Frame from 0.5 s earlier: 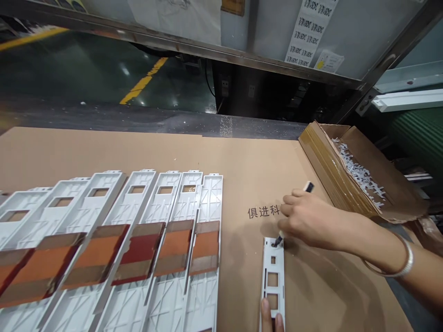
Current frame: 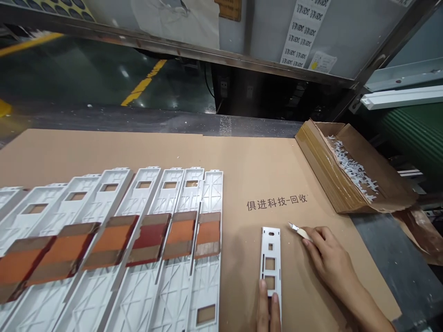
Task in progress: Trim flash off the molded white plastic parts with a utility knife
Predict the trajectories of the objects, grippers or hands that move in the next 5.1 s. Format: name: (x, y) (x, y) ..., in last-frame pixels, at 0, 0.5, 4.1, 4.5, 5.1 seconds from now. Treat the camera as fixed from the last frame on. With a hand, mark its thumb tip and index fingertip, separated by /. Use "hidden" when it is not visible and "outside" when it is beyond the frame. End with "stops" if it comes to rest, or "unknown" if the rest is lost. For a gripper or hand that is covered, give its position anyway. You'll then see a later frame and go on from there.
long white plastic panel with one square hole: (408, 98) (408, 98) hidden hidden (170, 267)
cream-handled utility knife: (305, 235) (316, 239) stops
right hand: (307, 240)/(300, 230) (320, 300)/(307, 278) unknown

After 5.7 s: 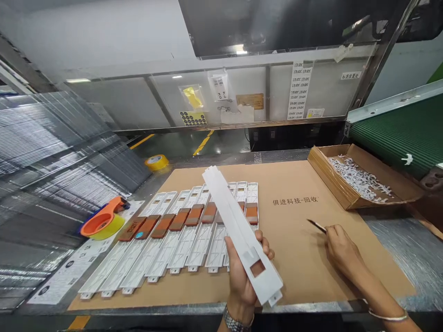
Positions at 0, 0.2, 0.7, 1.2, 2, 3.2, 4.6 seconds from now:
long white plastic panel with one square hole: (240, 232) (238, 232) (241, 233) (244, 233) (244, 228) (226, 243) (222, 245)
cream-handled utility knife: (327, 232) (322, 274) (295, 309) (292, 308) (307, 310) (297, 299) (302, 301)
left hand: (231, 234)/(258, 239) (229, 230)/(249, 237) (232, 233)/(251, 246) (236, 233)/(254, 248) (237, 231)/(258, 231) (232, 247)/(251, 246) (228, 250)/(248, 248)
right hand: (330, 235)/(324, 238) (322, 273)/(312, 255) (291, 307)/(294, 330) (289, 302)/(301, 328) (306, 313)/(299, 319) (298, 302)/(294, 286) (304, 304)/(301, 286)

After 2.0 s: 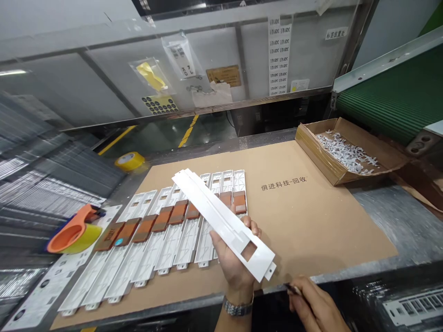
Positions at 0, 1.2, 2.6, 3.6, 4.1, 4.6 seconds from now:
long white plastic panel with one square hole: (223, 222) (206, 240) (202, 243) (204, 244) (203, 243) (207, 242)
cream-handled utility knife: (296, 291) (287, 281) (292, 281) (288, 288) (300, 274) (297, 276)
left hand: (215, 227)/(240, 222) (214, 242)/(235, 237) (209, 246)/(232, 240) (212, 244)/(234, 241) (212, 244)/(234, 242) (218, 247)/(240, 243)
right hand: (294, 296)/(288, 301) (287, 285)/(283, 269) (294, 285)/(290, 269) (289, 293)/(285, 276) (302, 280)/(295, 265) (279, 282)/(278, 276)

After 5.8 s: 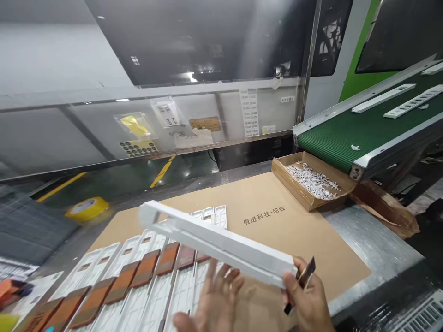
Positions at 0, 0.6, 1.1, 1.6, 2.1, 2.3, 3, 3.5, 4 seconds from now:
long white plastic panel with one square hole: (220, 243) (205, 259) (209, 260) (211, 261) (211, 261) (208, 255) (179, 278) stops
cream-handled utility knife: (300, 285) (273, 322) (267, 324) (267, 327) outside (266, 331) (273, 309) (271, 311) (281, 295)
right hand: (285, 271)/(276, 266) (271, 325)/outside (266, 321)/outside (264, 321)/outside outside outside (276, 316)/(268, 300) (271, 318)/(268, 301) (281, 306)/(277, 291)

